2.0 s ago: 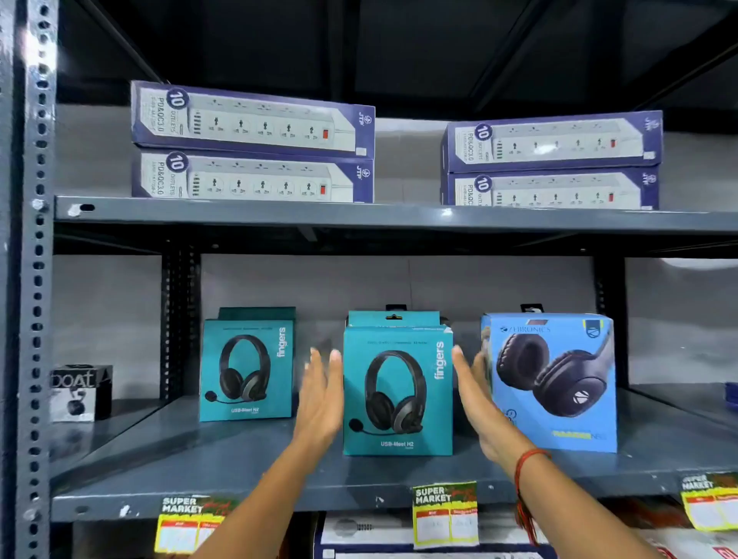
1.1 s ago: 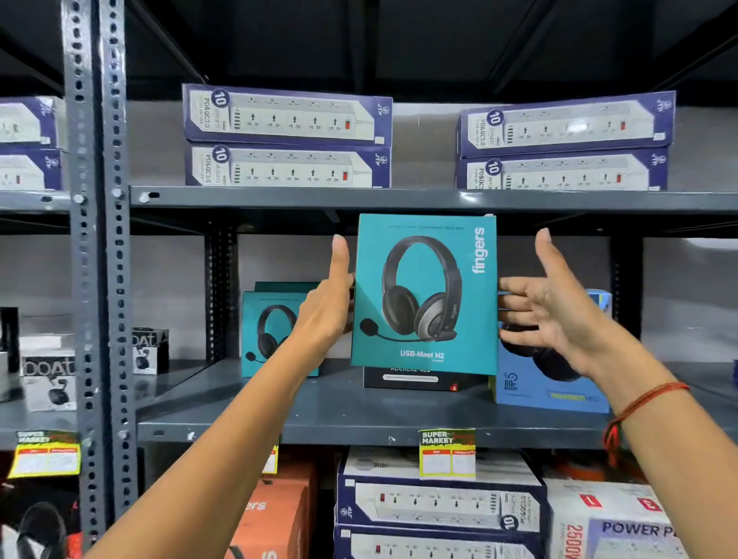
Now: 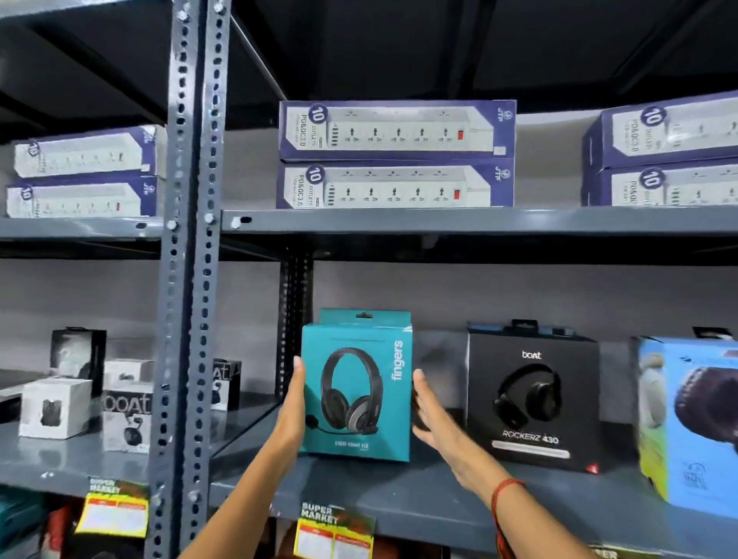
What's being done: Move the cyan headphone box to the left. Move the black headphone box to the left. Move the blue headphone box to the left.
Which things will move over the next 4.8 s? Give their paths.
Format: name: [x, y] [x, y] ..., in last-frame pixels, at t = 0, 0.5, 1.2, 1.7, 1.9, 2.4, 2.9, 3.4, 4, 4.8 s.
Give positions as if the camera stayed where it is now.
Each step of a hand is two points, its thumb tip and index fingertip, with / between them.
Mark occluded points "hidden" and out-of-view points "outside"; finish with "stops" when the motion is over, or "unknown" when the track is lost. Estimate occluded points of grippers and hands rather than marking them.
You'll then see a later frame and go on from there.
black boAt Rockerz headphone box: [533, 399] [533, 399] [533, 399] [552, 400] [577, 367] [543, 387] [443, 424] stops
blue Zebronics headphone box: [698, 421] [698, 421] [698, 421] [698, 421] [698, 421] [698, 421] [698, 421] [698, 421] [698, 421] outside
left hand: [302, 353]/[316, 358] [309, 344]/[294, 344] [461, 357]/[467, 378] [477, 336]/[463, 369] [493, 300]/[469, 341] [459, 327]/[460, 391] [360, 389]/[344, 419] [480, 278]/[416, 257] [668, 383]/[649, 397] [703, 322]/[662, 380]
right hand: [419, 372]/[411, 367] [441, 373]/[445, 362] [619, 373]/[606, 376] [641, 359]/[605, 376] [689, 323]/[629, 350] [646, 342]/[604, 366] [525, 398]/[490, 394] [641, 338]/[616, 330] outside outside

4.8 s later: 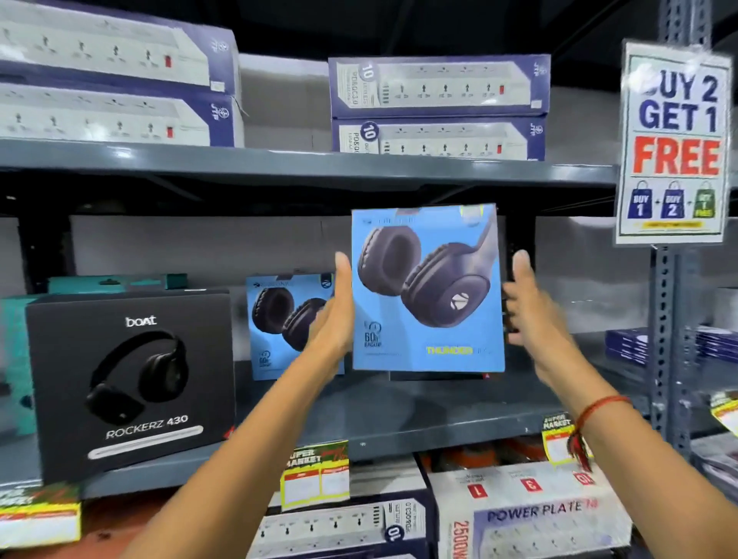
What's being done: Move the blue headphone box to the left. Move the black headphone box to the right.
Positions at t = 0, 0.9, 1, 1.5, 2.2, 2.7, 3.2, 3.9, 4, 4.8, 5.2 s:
black boAt Rockerz headphone box: [135, 384] [135, 384] [135, 384] [135, 384] [135, 384] [142, 372] [214, 310] [447, 321] [451, 332] [447, 339] [447, 339]
blue Zebronics headphone box: [427, 289] [322, 331] [314, 332] [308, 338] stops
left hand: [340, 253]/[364, 306] [254, 310]/[275, 328] [248, 312]/[267, 328] [270, 324]/[237, 327] outside outside/[27, 345] outside/[92, 298] [376, 307]/[387, 305] [384, 313]/[389, 310] [353, 303]/[350, 293] outside
right hand: [522, 249]/[474, 295] [376, 302]/[368, 317] [364, 306]/[358, 318] [357, 303]/[360, 300] [234, 324]/[243, 319] [224, 306]/[213, 350] [287, 237]/[272, 293] [517, 285]/[508, 296] [518, 294]/[509, 304] [495, 282]/[512, 261] [201, 294]/[216, 289]

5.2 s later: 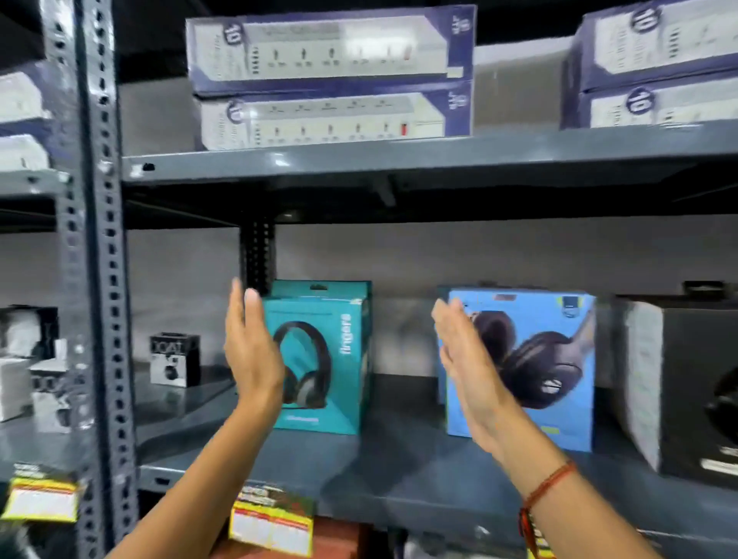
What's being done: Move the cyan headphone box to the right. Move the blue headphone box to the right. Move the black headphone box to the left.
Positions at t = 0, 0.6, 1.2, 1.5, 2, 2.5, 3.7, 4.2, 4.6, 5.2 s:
cyan Fingers headphone box: [311, 364] [311, 365] [334, 368] [335, 369] [305, 368] stops
black boAt Rockerz headphone box: [698, 390] [698, 390] [698, 390] [698, 390] [698, 390] [698, 390] [698, 390] [698, 390] [698, 390] [715, 403]
blue Zebronics headphone box: [521, 369] [521, 369] [521, 369] [521, 369] [521, 369] [509, 368] [503, 375] stops
left hand: [247, 295]/[237, 283] [237, 326]/[281, 347] [242, 333]/[285, 348] [239, 336]/[279, 351] [417, 301]/[406, 278] [423, 328]/[452, 351] [416, 342]/[446, 365] [438, 297]/[419, 274] [653, 333]/[625, 322] [620, 357]/[686, 380]
right hand: [448, 310]/[432, 301] [365, 322]/[324, 349] [386, 331]/[354, 353] [381, 326]/[351, 346] [611, 296]/[602, 286] [557, 322]/[532, 344] [583, 333]/[537, 354] [621, 307]/[603, 312] outside outside

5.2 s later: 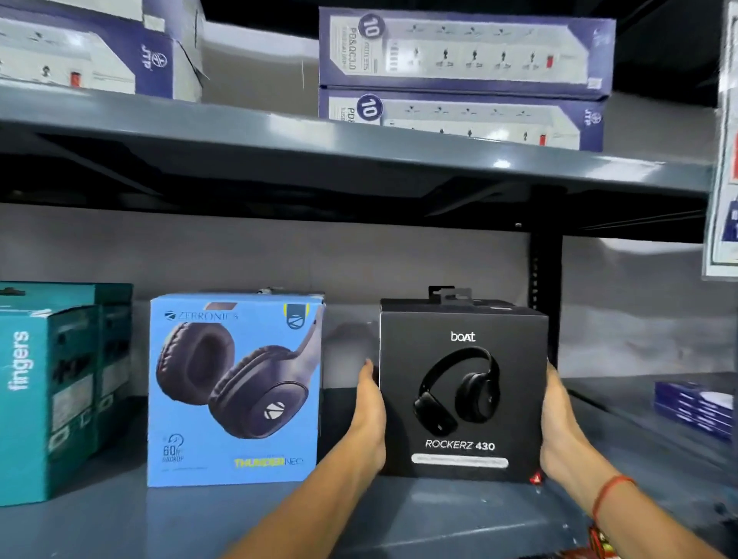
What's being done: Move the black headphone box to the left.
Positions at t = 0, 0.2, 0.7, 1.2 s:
left hand: [375, 362]/[421, 380] [375, 361]/[405, 379] [373, 363]/[394, 378] [363, 367]/[384, 380]

